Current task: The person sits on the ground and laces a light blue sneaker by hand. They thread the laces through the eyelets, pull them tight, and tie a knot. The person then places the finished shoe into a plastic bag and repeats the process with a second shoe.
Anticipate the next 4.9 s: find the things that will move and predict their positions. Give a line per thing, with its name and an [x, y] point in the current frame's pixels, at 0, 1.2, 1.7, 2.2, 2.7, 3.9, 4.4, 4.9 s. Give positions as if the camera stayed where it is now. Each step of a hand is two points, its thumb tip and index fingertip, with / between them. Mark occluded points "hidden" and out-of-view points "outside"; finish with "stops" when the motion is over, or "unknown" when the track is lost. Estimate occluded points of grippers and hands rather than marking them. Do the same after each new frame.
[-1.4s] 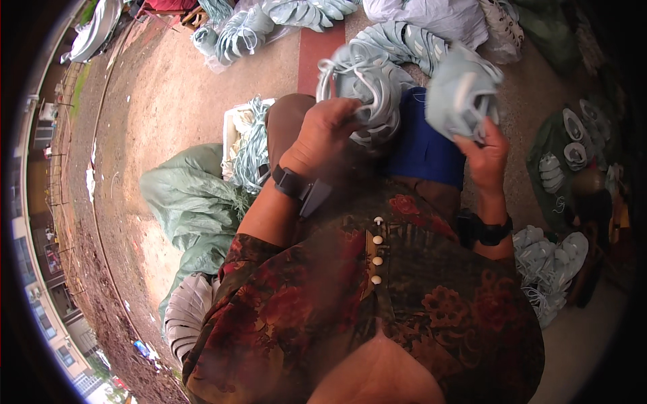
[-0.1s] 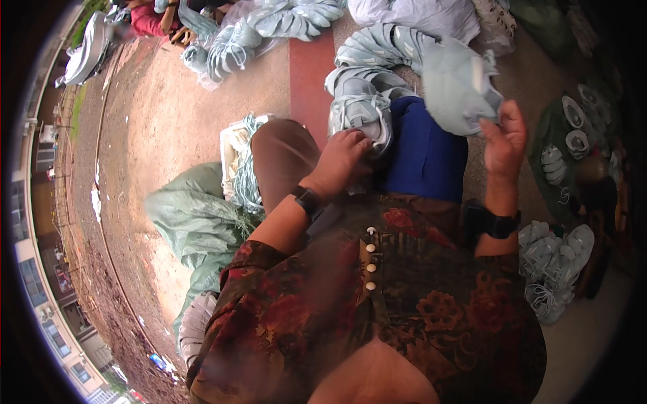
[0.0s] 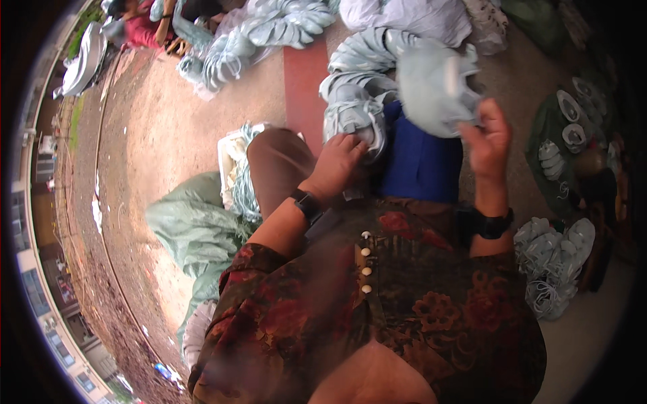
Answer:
single laced light blue shoe upper: [438, 87] [361, 101] hidden hidden hidden hidden hidden hidden
stack of laced light blue shoe uppers: [354, 121] [390, 108] [530, 110] [477, 196] [490, 169] stops
stack of unlaced light blue shoe uppers: [374, 87] [374, 87] [374, 87] [374, 87] [374, 87] [384, 97] [374, 84] [372, 90]
left hand: [357, 161]/[366, 145] [316, 112]/[336, 104] [358, 121]/[355, 113] [358, 127]/[354, 122] [370, 132]/[372, 124] [369, 140]/[377, 127] stops
right hand: [461, 128]/[471, 117] [366, 169]/[366, 150] [508, 143]/[518, 130] [455, 214]/[458, 210] [472, 106]/[471, 108] [374, 105]/[383, 108] [362, 88]/[363, 89] [347, 94]/[362, 94]

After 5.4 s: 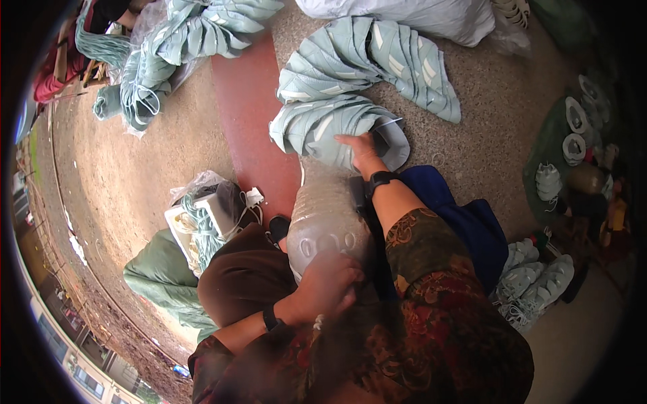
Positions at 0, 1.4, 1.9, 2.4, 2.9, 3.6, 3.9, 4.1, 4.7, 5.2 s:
stack of unlaced light blue shoe uppers: [354, 136] [339, 208] [334, 224] [374, 222] [379, 210] [339, 227] [300, 215] [267, 225] [287, 165] [309, 205]
pale bundling string: [387, 122] hidden hidden hidden hidden [386, 147] [292, 137] hidden hidden hidden
left hand: [350, 291]/[359, 277] [321, 264]/[296, 213] [269, 257]/[266, 216] [274, 258]/[262, 210] [268, 246]/[273, 204] [261, 268]/[269, 219] [199, 257]/[229, 205] [178, 272]/[199, 218] [203, 268]/[215, 235] [181, 280]/[186, 247]
right hand: [337, 138]/[342, 124] [329, 237]/[324, 193] [326, 241]/[316, 204] [315, 264]/[308, 228] [320, 218]/[335, 197] [468, 124]/[445, 145] [496, 125]/[493, 126] [380, 163]/[381, 148] [271, 224]/[264, 205] [389, 145]/[388, 138]

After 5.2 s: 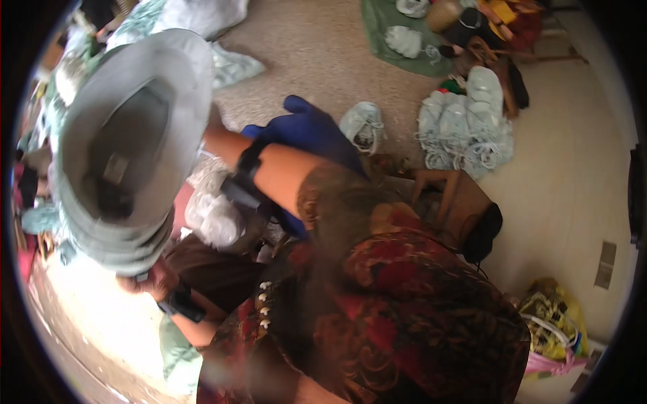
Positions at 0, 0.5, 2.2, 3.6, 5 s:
stack of unlaced light blue shoe uppers: [131, 151] [212, 236] [207, 216] [216, 216] [218, 223]
left hand: [118, 265]/[114, 241] [250, 262]/[239, 257] [260, 248]/[242, 234] [232, 233]/[227, 220] [185, 265]/[189, 272]
right hand: [204, 113]/[205, 111] [229, 144]/[227, 140] unknown

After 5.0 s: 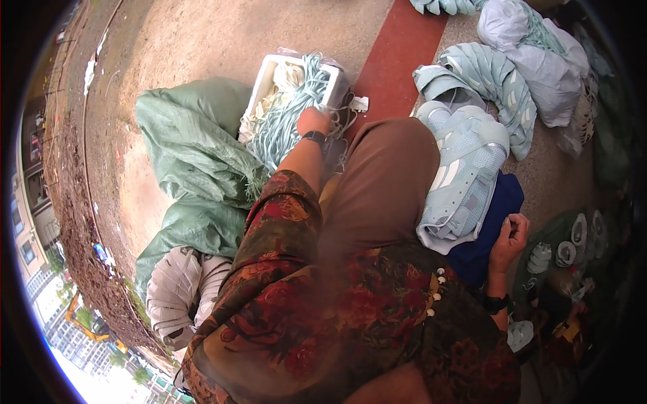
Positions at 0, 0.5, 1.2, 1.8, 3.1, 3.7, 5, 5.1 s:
stack of unlaced light blue shoe uppers: [460, 177] [460, 177] [460, 177] [460, 177] [456, 184] [461, 192] [468, 207] [468, 208]
light blue shoelace: [308, 107] [303, 126] [434, 227] [482, 208] [461, 149] stops
left hand: [327, 112]/[316, 116] [308, 117]/[305, 122] [342, 185]/[339, 187] [480, 232]/[479, 218] [458, 145]/[455, 141] [462, 151]/[458, 145] [467, 155]/[465, 146] [467, 155]/[465, 146]
right hand: [508, 221]/[510, 217] [506, 216]/[508, 212] [487, 260]/[484, 257] [475, 217]/[476, 217] [461, 151]/[470, 150] [464, 154]/[476, 158] [476, 159]/[478, 156] [476, 159]/[477, 156]

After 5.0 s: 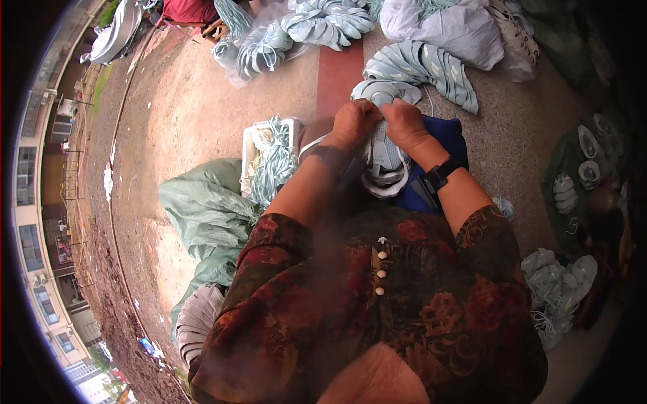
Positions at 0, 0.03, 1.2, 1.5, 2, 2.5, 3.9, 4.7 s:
light blue shoelace: [376, 115] [376, 115] [364, 117] [383, 114] [367, 121] [371, 117] [389, 121] [352, 129]
left hand: [378, 117]/[375, 113] [378, 117]/[374, 113] [301, 130]/[300, 129] [239, 149]/[238, 148] [179, 198]/[178, 201] [234, 208]/[234, 214] [387, 126]/[383, 125] [342, 156]/[345, 154]
right hand: [390, 117]/[389, 113] [390, 117]/[388, 114] [414, 112]/[416, 111] [568, 135]/[569, 130] [565, 165]/[563, 170] [398, 114]/[402, 119] [397, 123]/[397, 122] [383, 120]/[386, 121]

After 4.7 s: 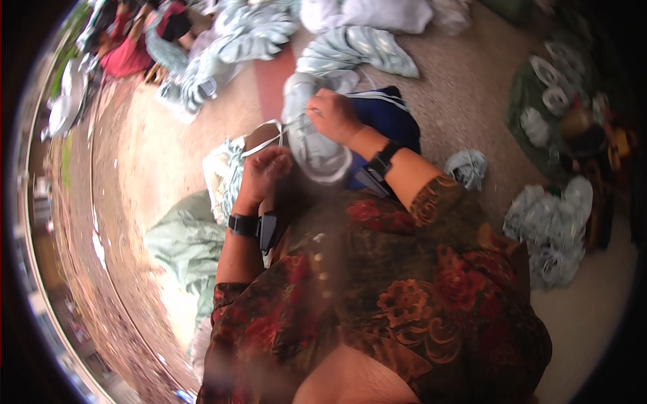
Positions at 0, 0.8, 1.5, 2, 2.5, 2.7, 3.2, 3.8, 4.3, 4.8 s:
light blue shoelace: [283, 129] [303, 112] [308, 109] [311, 110] [307, 115] [303, 116] [306, 87] [311, 119] [302, 126] [311, 112]
left hand: [281, 157]/[284, 154] [297, 108]/[294, 109] [308, 107]/[302, 107] [314, 119]/[307, 121] [303, 121]/[304, 117] [301, 121]/[302, 116] [315, 132]/[309, 127] [312, 133]/[313, 137] [300, 129]/[305, 132] [311, 134]/[318, 124]
right hand: [310, 111]/[314, 111] [315, 118]/[310, 109] [316, 113]/[311, 109] [313, 109]/[313, 108] [311, 120]/[313, 115] [309, 121]/[310, 120] [347, 38]/[342, 46] [312, 108]/[312, 112] [309, 124]/[309, 128] [314, 106]/[311, 108]

